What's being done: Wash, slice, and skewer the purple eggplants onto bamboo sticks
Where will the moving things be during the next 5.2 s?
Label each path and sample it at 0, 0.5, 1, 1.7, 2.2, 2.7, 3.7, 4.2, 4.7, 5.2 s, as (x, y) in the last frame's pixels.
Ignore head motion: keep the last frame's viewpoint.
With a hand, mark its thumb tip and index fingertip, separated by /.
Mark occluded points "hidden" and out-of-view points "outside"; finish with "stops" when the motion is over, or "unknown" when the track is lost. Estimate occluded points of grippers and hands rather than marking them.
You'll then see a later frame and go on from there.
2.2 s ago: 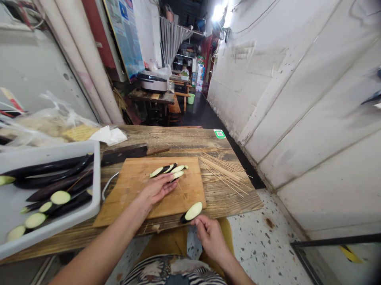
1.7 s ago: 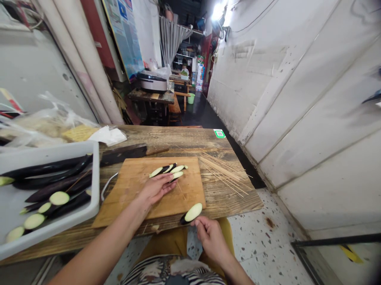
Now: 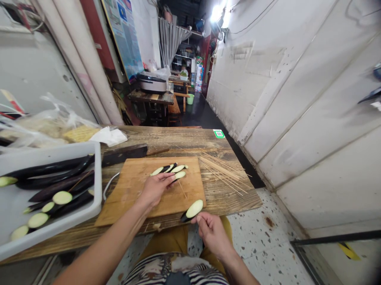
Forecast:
oval eggplant slice: (179, 175) (179, 174) (179, 176) (176, 183) (176, 179) (178, 177) (178, 180) (178, 179) (184, 183) (181, 185)
left hand: (178, 177)/(176, 175) (179, 177)/(176, 175) (177, 176)/(177, 175) (180, 184)/(179, 183) (176, 180)/(177, 177) (175, 179)/(176, 176) (176, 177)/(179, 177) (179, 180)/(179, 178) (184, 182)/(185, 182) (184, 181)/(182, 185)
right hand: (196, 215)/(191, 224) (194, 209)/(188, 218) (194, 212)/(188, 221) (201, 214)/(198, 224) (200, 216)/(193, 215) (196, 213)/(190, 221) (200, 214)/(196, 224) (199, 213)/(193, 222) (199, 212)/(195, 219) (201, 210)/(196, 217)

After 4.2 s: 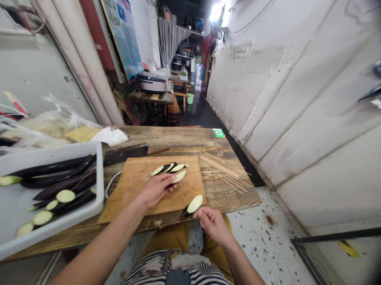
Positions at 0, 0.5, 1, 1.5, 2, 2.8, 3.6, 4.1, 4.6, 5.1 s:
bamboo skewer: (186, 194) (189, 195) (190, 195) (190, 193) (197, 201) (199, 195) (189, 190) (186, 191) stops
oval eggplant slice: (194, 205) (196, 202) (196, 201) (195, 200) (194, 195) (198, 191) (194, 201) (192, 205) stops
oval eggplant slice: (179, 177) (184, 181) (181, 183) (183, 180) (191, 189) (196, 185) (189, 194) (187, 198) stops
left hand: (179, 178)/(179, 176) (184, 180)/(185, 180) (184, 179)/(182, 183) (184, 180)/(184, 178) (191, 186)/(192, 187) (176, 172)/(175, 165) (176, 168)/(172, 166) (175, 170)/(176, 167) (176, 171)/(177, 167) (178, 174)/(179, 169)
right hand: (198, 210)/(193, 219) (199, 209)/(195, 216) (201, 207)/(196, 214) (199, 208)/(193, 215) (196, 204)/(192, 213) (199, 197)/(195, 202) (196, 207)/(191, 214) (194, 212)/(189, 220) stops

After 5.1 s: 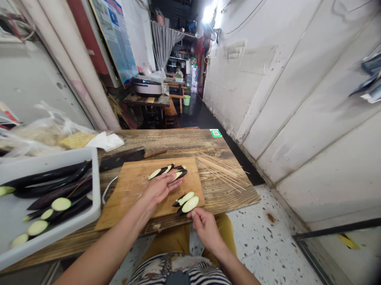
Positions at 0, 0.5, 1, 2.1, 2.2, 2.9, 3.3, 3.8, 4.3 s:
bamboo skewer: (183, 192) (191, 189) (195, 191) (186, 198) (186, 200) stops
oval eggplant slice: (189, 205) (193, 193) (196, 196) (191, 204) (190, 205) stops
oval eggplant slice: (185, 199) (190, 187) (193, 190) (186, 197) (186, 199) (182, 200) stops
oval eggplant slice: (179, 175) (185, 182) (189, 185) (181, 193) (180, 194) (176, 195) stops
oval eggplant slice: (155, 174) (155, 174) (156, 172) (166, 175) (167, 174) (168, 171) (169, 171) stops
left hand: (175, 176)/(176, 171) (175, 173)/(176, 170) (159, 174)/(157, 169) (172, 177)/(168, 170) (170, 175)/(166, 172) (165, 175)/(167, 170) (165, 174)/(168, 170) (166, 174)/(168, 169) (169, 175)/(169, 171)
right hand: (191, 212)/(186, 219) (194, 200)/(189, 207) (198, 202)/(194, 209) (194, 211)/(189, 219) (194, 212)/(189, 220) (189, 212)/(184, 221) stops

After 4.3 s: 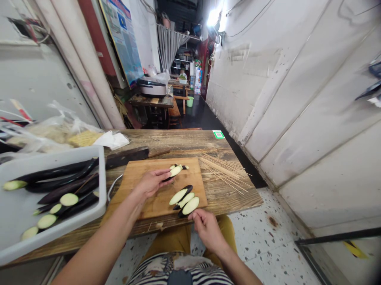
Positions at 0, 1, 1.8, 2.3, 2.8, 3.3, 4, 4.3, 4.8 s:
bamboo skewer: (186, 200) (186, 200) (185, 185) (177, 194) (172, 199) (170, 201) (99, 184) (76, 209) (76, 209)
oval eggplant slice: (190, 207) (190, 206) (188, 191) (173, 187) (167, 194) (164, 196) (82, 186) (58, 212) (58, 212)
oval eggplant slice: (186, 200) (186, 200) (185, 185) (168, 182) (162, 189) (159, 192) (72, 190) (49, 215) (49, 215)
oval eggplant slice: (180, 196) (180, 195) (181, 179) (162, 180) (154, 187) (151, 190) (57, 198) (35, 223) (35, 223)
oval eggplant slice: (174, 172) (179, 174) (182, 171) (160, 170) (151, 177) (148, 179) (49, 190) (34, 212) (34, 212)
curved purple eggplant: (64, 181) (64, 181) (64, 181) (64, 181) (64, 181) (64, 181) (64, 181) (64, 181) (74, 174)
left hand: (173, 175)/(172, 170) (177, 177)/(173, 175) (175, 173)/(180, 170) (150, 171)/(161, 171) (143, 180)/(150, 177) (139, 183)/(146, 180) outside outside (93, 168)/(90, 167)
right hand: (193, 213)/(187, 222) (192, 213)/(186, 221) (190, 197)/(187, 205) (179, 198)/(176, 203) (174, 204)/(173, 210) (170, 208)/(171, 214) (95, 186)/(100, 193) (70, 201)/(87, 190) (161, 154)/(161, 151)

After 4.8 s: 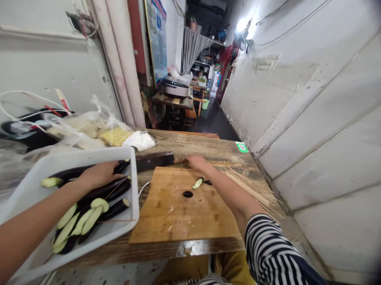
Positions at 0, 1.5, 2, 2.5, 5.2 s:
cleaver with wooden handle: (158, 161) (200, 196) (220, 203) (215, 204) (214, 223)
curved purple eggplant: (104, 174) (174, 219) (187, 211) (190, 223) (185, 212)
left hand: (123, 171)/(119, 168) (157, 200)/(167, 199) (176, 227)/(186, 223) (200, 231)/(206, 221) (197, 219)/(202, 220)
right hand: (187, 163)/(187, 159) (219, 210)/(216, 210) (240, 221)/(238, 219) (238, 222)/(237, 220) (245, 256)/(248, 258)

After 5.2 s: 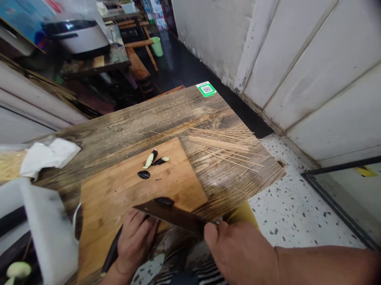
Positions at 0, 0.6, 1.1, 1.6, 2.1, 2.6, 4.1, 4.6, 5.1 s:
cleaver with wooden handle: (173, 217) (167, 188) (163, 221) (142, 204) (141, 218) (153, 214) hidden (149, 215) (147, 211)
curved purple eggplant: (128, 226) (132, 219) (126, 228) (131, 218) (128, 230) (134, 221) (133, 218) (135, 218) (139, 214)
left hand: (156, 218)/(158, 219) (155, 217)/(160, 211) (148, 227)/(153, 225) (150, 224)/(155, 223) (143, 226)/(149, 218) (141, 225)/(149, 217) (144, 219)/(150, 212) (141, 224)/(147, 215) (140, 227)/(149, 218)
right hand: (212, 242)/(216, 243) (199, 213)/(195, 209) (211, 235)/(211, 248) (187, 228)/(185, 228) (191, 231)/(191, 229) (199, 225)/(199, 229) unknown

